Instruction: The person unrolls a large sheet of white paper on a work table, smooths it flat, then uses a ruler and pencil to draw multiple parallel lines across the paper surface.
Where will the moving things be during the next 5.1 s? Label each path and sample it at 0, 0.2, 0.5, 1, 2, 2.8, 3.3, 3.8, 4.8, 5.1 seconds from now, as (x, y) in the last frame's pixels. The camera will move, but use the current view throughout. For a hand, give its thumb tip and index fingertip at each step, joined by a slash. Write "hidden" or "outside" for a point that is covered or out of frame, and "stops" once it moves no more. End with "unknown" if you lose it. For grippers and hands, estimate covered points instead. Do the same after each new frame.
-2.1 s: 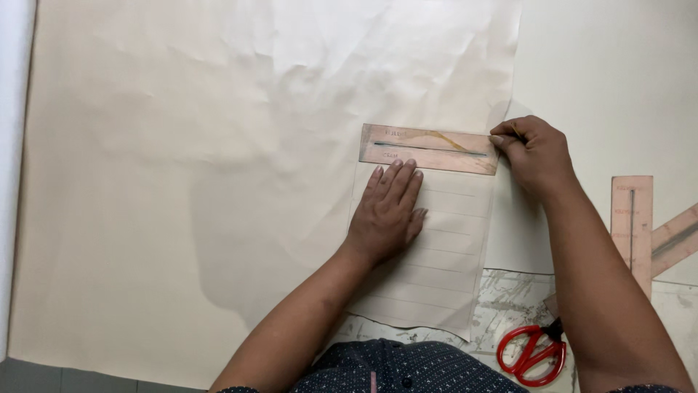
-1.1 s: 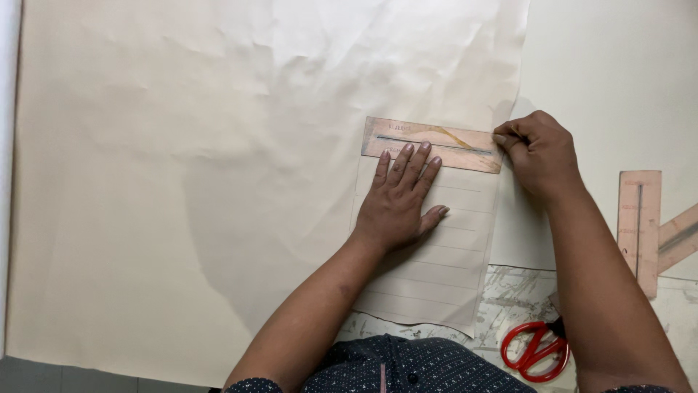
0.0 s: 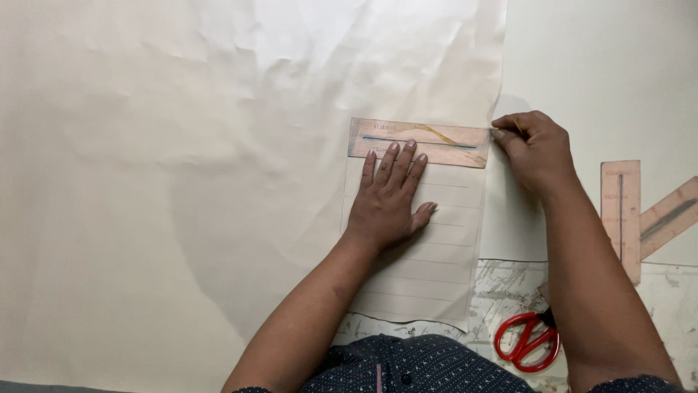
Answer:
thin yellow pencil: (519, 127) (513, 133) (513, 134) (513, 136) (396, 125) (356, 104) (399, 112) (509, 126) (510, 145) (502, 143)
left hand: (432, 206)/(421, 155) (432, 206)/(421, 156) (432, 206)/(421, 157) (432, 206)/(420, 158) (433, 207)/(424, 159) (433, 206)/(427, 158) (431, 202)/(428, 151) (430, 203)/(437, 150) (432, 205)/(440, 151) (432, 203)/(432, 158)
right hand: (497, 134)/(496, 127) (493, 140)/(490, 133) (494, 141)/(489, 131) (490, 144)/(488, 132) (387, 127)/(390, 128) (347, 110)/(353, 107) (390, 116)/(393, 111) (503, 127)/(506, 123) (505, 143)/(507, 144) (495, 140)/(496, 142)

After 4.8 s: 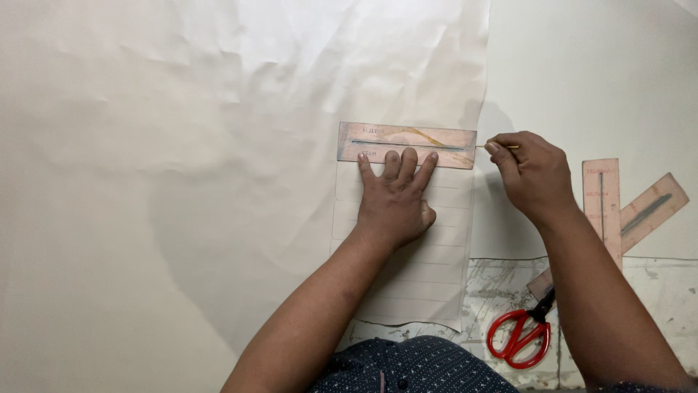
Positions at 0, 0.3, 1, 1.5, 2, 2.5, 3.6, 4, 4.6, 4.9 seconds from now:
pink slotted ruler template with yellow streak: (407, 145) (407, 145) (409, 145) (405, 142) (474, 107) (421, 104) (410, 107) stops
thin yellow pencil: (497, 146) (490, 145) (374, 139) (443, 114) (471, 137) (510, 95) (506, 103) stops
left hand: (422, 207)/(429, 153) (422, 205)/(421, 160) (422, 206)/(418, 160) (423, 205)/(417, 162) (415, 168)/(393, 141) (348, 107)/(338, 74) (339, 111)/(345, 86) (341, 111)/(346, 86) (342, 110)/(346, 84) (349, 115)/(358, 102)
right hand: (492, 145)/(494, 146) (483, 142)/(484, 144) (376, 140)/(380, 136) (430, 138)/(443, 118) (444, 146)/(446, 144) (477, 106)/(487, 102) (479, 111)/(483, 94) stops

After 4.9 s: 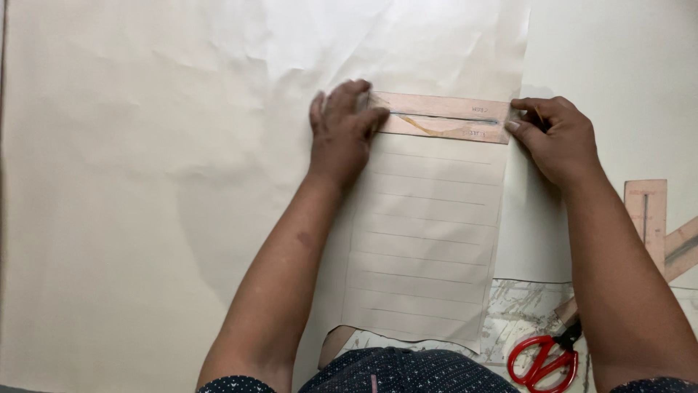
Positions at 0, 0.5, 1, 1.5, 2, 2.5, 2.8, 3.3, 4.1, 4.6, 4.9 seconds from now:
pink slotted ruler template with yellow streak: (438, 117) (439, 118) (440, 115) (439, 115) (440, 113) (439, 118) (438, 118) (439, 117) (440, 116) (436, 115) (447, 68)
thin yellow pencil: (540, 117) (542, 115) (384, 99) (369, 92) (376, 77) (532, 92) (540, 97) (529, 113) (435, 79) (538, 89) (555, 50)
left hand: (372, 124)/(382, 110) (454, 170)/(449, 131) (453, 169)/(441, 124) (452, 170)/(440, 132) (453, 170)/(444, 130) (454, 170)/(449, 127) (453, 169)/(449, 126) (452, 171)/(446, 128) (451, 174)/(444, 129) (452, 174)/(450, 129) (460, 179)/(450, 126)
right hand: (510, 125)/(515, 107) (517, 115)/(520, 102) (379, 98)/(383, 100) (359, 90)/(368, 89) (369, 75)/(376, 74) (520, 91)/(522, 93) (535, 96)/(536, 98) (520, 111)/(520, 112) (434, 83)/(431, 84) (506, 112)/(524, 103) (525, 66)/(523, 63)

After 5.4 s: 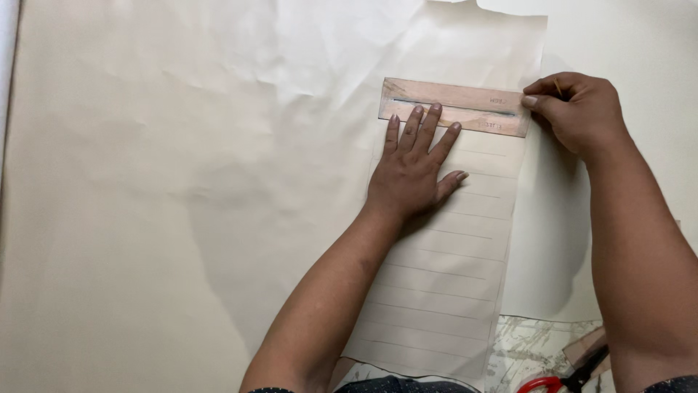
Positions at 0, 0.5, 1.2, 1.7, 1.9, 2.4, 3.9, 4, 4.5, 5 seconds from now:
thin yellow pencil: (558, 88) (561, 88) (553, 79) (391, 92) (386, 88) (392, 59) (555, 106) (550, 105) (432, 91) (525, 164)
right hand: (529, 99)/(530, 93) (527, 97)/(533, 93) (521, 95)/(537, 83) (383, 89)/(391, 91) (375, 86)/(387, 89) (383, 56)/(392, 54) (548, 103)/(546, 106) (544, 104)/(542, 106) (423, 88)/(432, 87) (529, 162)/(515, 161)

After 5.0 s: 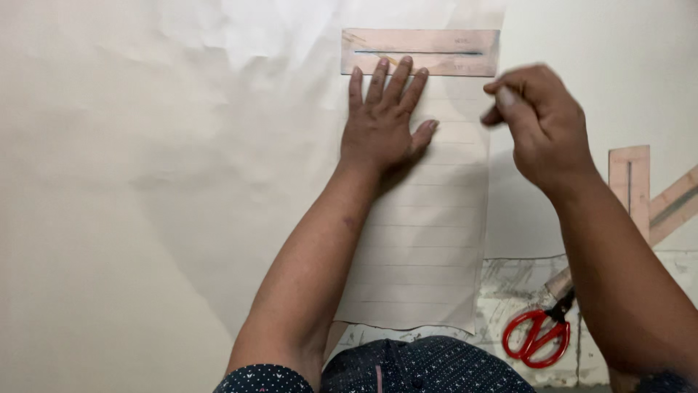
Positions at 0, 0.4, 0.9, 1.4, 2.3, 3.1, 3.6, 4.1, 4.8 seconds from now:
pink slotted ruler template with yellow streak: (420, 52) (418, 58) (417, 65) (416, 54) (417, 49) (418, 46) (418, 45) (417, 44) outside
thin yellow pencil: (493, 98) (480, 208) (468, 307) (460, 256) (463, 182) (459, 114) (471, 55) (489, 19) outside
left hand: (434, 122)/(422, 67) (428, 132)/(404, 101) (431, 126)/(418, 73) (429, 124)/(417, 70) (431, 121)/(417, 66) (432, 118)/(416, 64) (433, 118)/(417, 63) (431, 120)/(417, 64) (439, 89)/(428, 32)
right hand: (496, 96)/(483, 97) (485, 324)/(473, 309) (459, 311)/(462, 281) (456, 258)/(462, 234) (453, 181)/(468, 155) (458, 111)/(472, 113) (459, 64)/(474, 49) (466, 57)/(494, 19) outside

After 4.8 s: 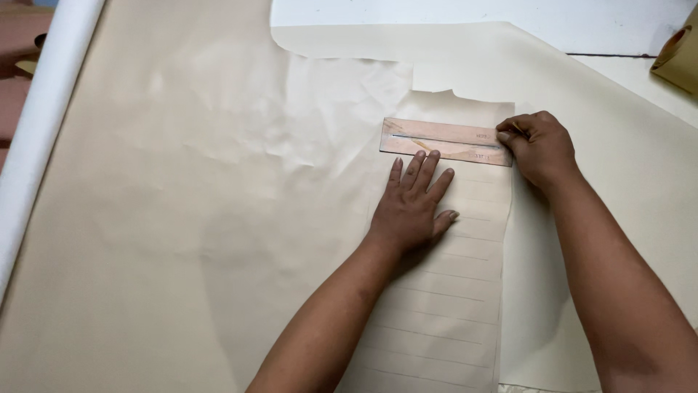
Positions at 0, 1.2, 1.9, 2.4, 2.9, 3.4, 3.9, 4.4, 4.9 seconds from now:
thin yellow pencil: (518, 129) (522, 136) (523, 134) (524, 135) (527, 136) (526, 135) (506, 98) (382, 120) (388, 100)
left hand: (458, 214)/(450, 168) (453, 208)/(434, 155) (454, 208)/(435, 155) (455, 208)/(435, 156) (456, 209)/(437, 157) (461, 204)/(444, 154) (472, 200)/(463, 154) (462, 203)/(452, 161) (465, 202)/(454, 163)
right hand: (503, 134)/(501, 129) (506, 138)/(510, 133) (507, 138)/(509, 133) (508, 139)/(510, 134) (509, 139)/(512, 134) (507, 139)/(510, 135) (500, 80)/(490, 92) (371, 122)/(378, 130) (378, 100)/(386, 102)

